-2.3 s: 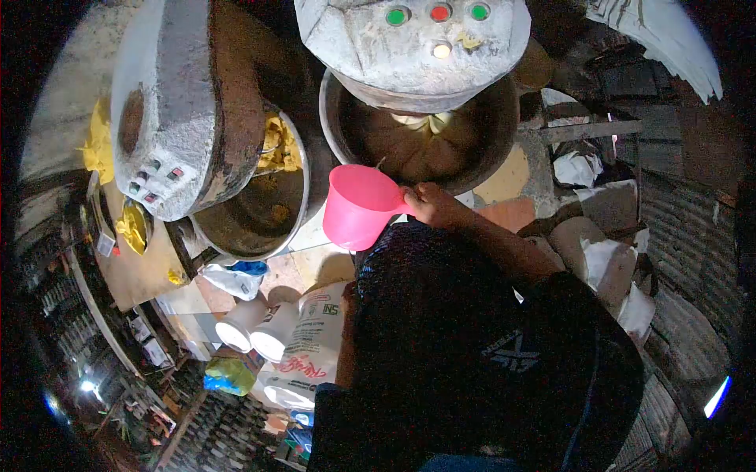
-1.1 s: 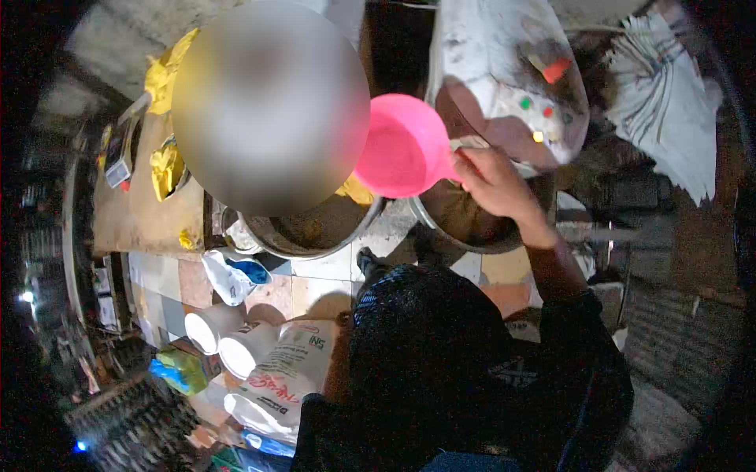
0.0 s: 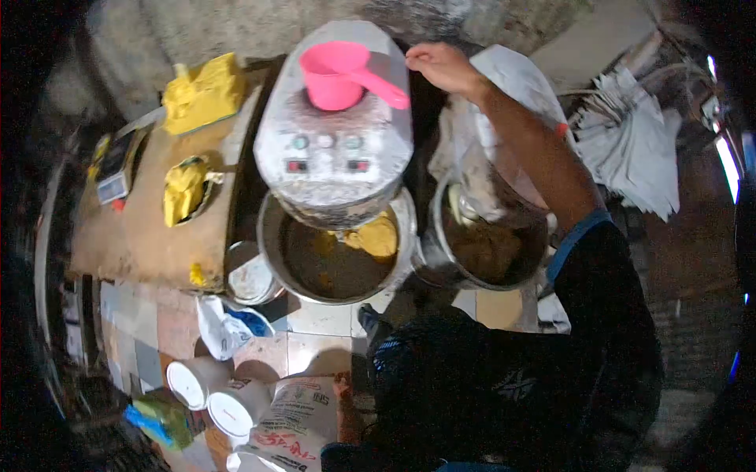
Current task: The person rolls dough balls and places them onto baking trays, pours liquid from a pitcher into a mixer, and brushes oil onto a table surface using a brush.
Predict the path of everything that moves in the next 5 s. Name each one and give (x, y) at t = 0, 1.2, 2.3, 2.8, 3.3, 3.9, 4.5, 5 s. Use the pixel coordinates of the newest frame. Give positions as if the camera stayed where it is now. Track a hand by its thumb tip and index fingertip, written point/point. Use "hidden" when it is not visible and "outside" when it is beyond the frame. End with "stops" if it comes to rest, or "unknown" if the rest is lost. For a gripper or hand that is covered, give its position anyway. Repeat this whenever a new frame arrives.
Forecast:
red-handled dough scraper: (561, 129) (515, 250) (486, 241) (488, 242) (500, 259) (513, 257) (523, 256) (529, 255)
left hand: (341, 366)/(344, 365) (419, 387)/(421, 388) (453, 423)/(452, 424) (446, 431)/(446, 432) (437, 419)/(437, 419) (443, 413)/(442, 415) (452, 398)/(448, 400) (456, 399)/(452, 400)
right hand: (411, 60)/(412, 58) (522, 256)/(518, 245) (489, 229)/(493, 228) (490, 227)/(494, 226) (497, 262)/(488, 253) (505, 266)/(502, 260) (511, 256)/(508, 251) (513, 253)/(509, 248)

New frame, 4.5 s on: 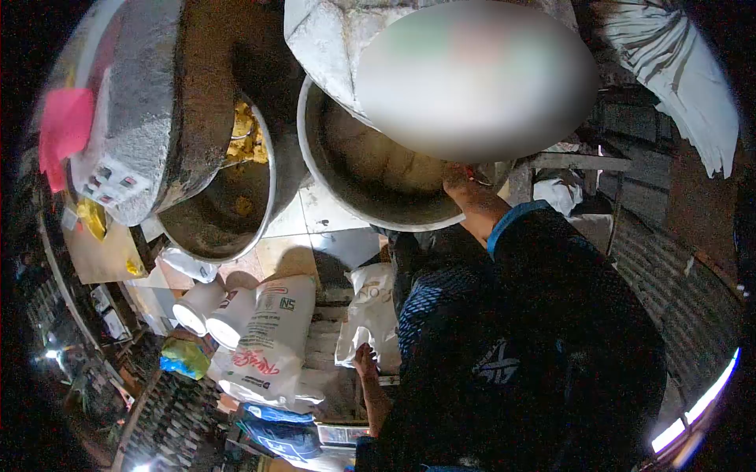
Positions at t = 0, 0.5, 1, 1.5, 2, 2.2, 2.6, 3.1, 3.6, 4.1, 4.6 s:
red-handled dough scraper: (470, 173) (479, 173) (481, 167) (479, 164) (480, 161) hidden hidden hidden (396, 171) (417, 155) (418, 167)
left hand: (366, 343)/(366, 341) (370, 345)/(370, 341) (371, 346)/(371, 342) (376, 345)/(376, 341) (378, 348)/(377, 344) (381, 348)/(381, 344) (383, 347)/(383, 343) (392, 357)/(395, 354) (367, 341)/(367, 337) (364, 342)/(365, 340) (309, 301)/(309, 296)
right hand: (451, 170)/(449, 158) (453, 167)/(451, 155) (451, 162)/(448, 150) (457, 163)/(453, 151) (460, 161)/(455, 148) (462, 159)/(456, 146) (466, 151)/(459, 138) (469, 119)/(460, 106) (415, 181)/(402, 164) (425, 172)/(420, 155) (426, 188)/(425, 171)

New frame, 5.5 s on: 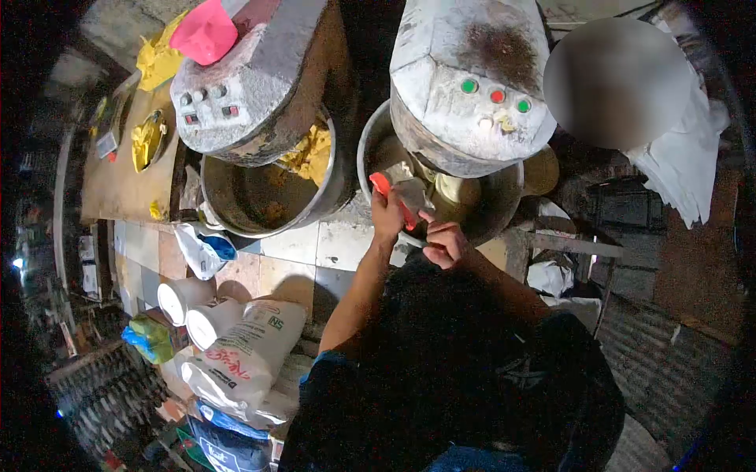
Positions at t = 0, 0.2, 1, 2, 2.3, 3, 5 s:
red-handled dough scraper: (402, 198) (396, 197) (396, 207) (334, 314) (325, 325) (291, 352) (475, 44)
left hand: (392, 184)/(393, 179) (388, 185)/(389, 183) (390, 197)/(392, 189) (325, 308)/(322, 302) (316, 320)/(314, 315) (281, 350)/(282, 347) (478, 40)/(479, 40)
right hand: (427, 242)/(445, 244) (431, 227)/(440, 225) (419, 209)/(427, 203) (434, 184)/(432, 192) (445, 194)/(441, 198) (475, 211)/(479, 225) (482, 338)/(480, 341)

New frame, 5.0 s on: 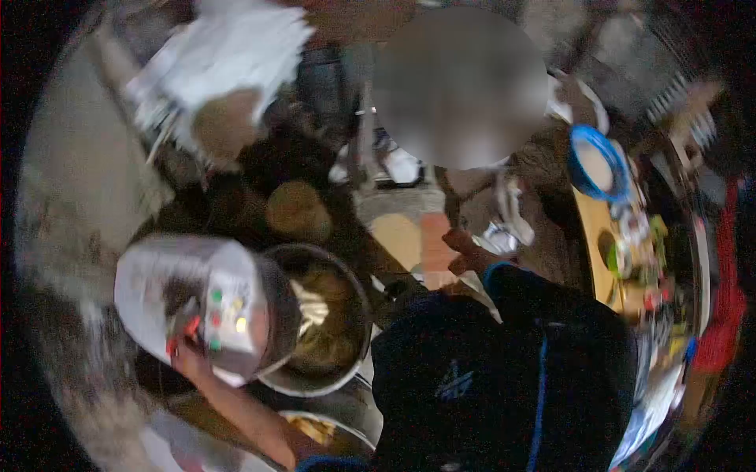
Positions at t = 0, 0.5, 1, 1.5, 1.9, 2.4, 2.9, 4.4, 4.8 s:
red-handled dough scraper: (182, 330) (176, 308) (180, 322) (180, 322) (180, 322) hidden hidden hidden hidden
left hand: (178, 330)/(178, 325) (179, 318)/(173, 317) (413, 400)/(407, 408) (512, 399)/(513, 399) (474, 437)/(473, 435) outside outside outside unknown
right hand: (456, 251)/(461, 249) (468, 228)/(469, 234) (386, 212)/(381, 216) (392, 348)/(391, 342) (396, 423)/(399, 417) outside outside outside outside

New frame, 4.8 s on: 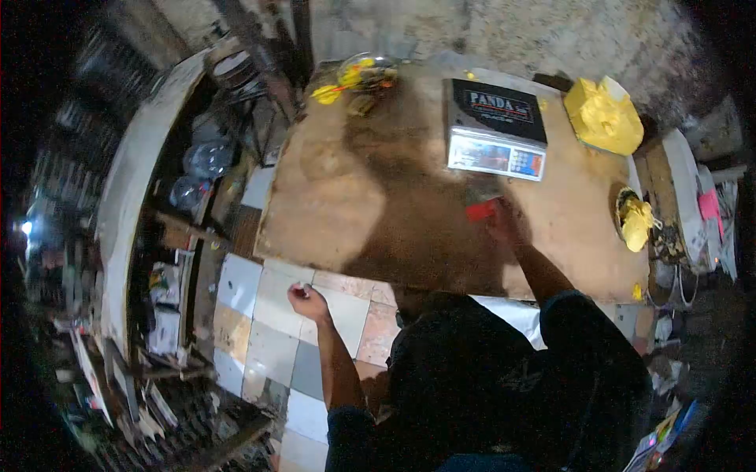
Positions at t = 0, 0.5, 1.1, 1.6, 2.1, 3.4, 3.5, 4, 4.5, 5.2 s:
red-handled dough scraper: (482, 202) (492, 210) (492, 210) (492, 210) (495, 196) hidden hidden (489, 171) stops
wide brush with orange wooden handle: (378, 80) (378, 80) (378, 80) (378, 80) (378, 80) (370, 72) (368, 72) (318, 104) (347, 108) (460, 208)
left hand: (307, 283)/(300, 280) (445, 172)/(447, 173) (446, 164)/(447, 167) (372, 163)/(369, 162) (296, 217)/(275, 213) (284, 193)/(269, 190) (285, 195)/(270, 191) (284, 194)/(268, 192) (286, 196)/(270, 193) (290, 213)/(275, 210)
right hand: (492, 207)/(490, 194) (542, 171)/(538, 175) (539, 181)/(538, 181) (462, 182)/(468, 174) (486, 211)/(496, 203) (379, 70)/(394, 66) (381, 63)/(395, 59) (331, 107)/(342, 109) (365, 118)/(374, 115) (478, 208)/(479, 202)

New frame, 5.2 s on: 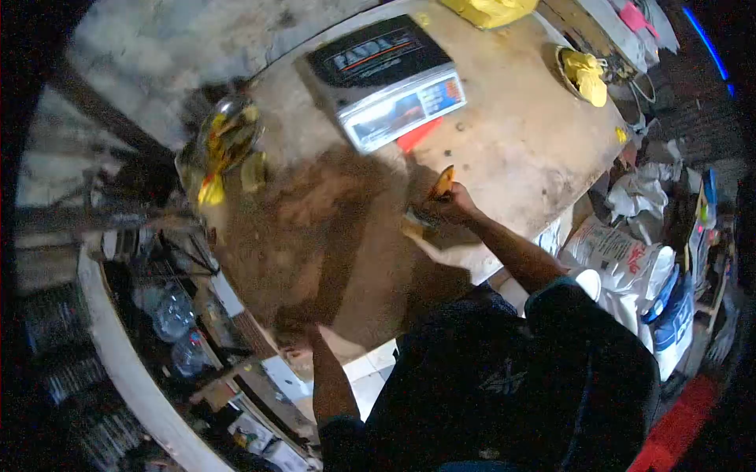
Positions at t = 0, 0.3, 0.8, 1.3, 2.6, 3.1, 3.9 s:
wide brush with orange wooden handle: (429, 203) (533, 64) (515, 62) (474, 48) (601, 135) (573, 91) (473, 79)
left hand: (288, 324)/(274, 333) (311, 349)/(300, 359) (323, 145)/(328, 147) (330, 134)/(345, 137) (329, 233)/(330, 235) (419, 157)/(406, 144) (418, 195)/(397, 188)
right hand: (443, 186)/(439, 178) (521, 63)/(526, 70) (507, 67)/(505, 66) (468, 48)/(465, 45) (586, 136)/(588, 134) (568, 87)/(563, 87) (477, 73)/(474, 71)

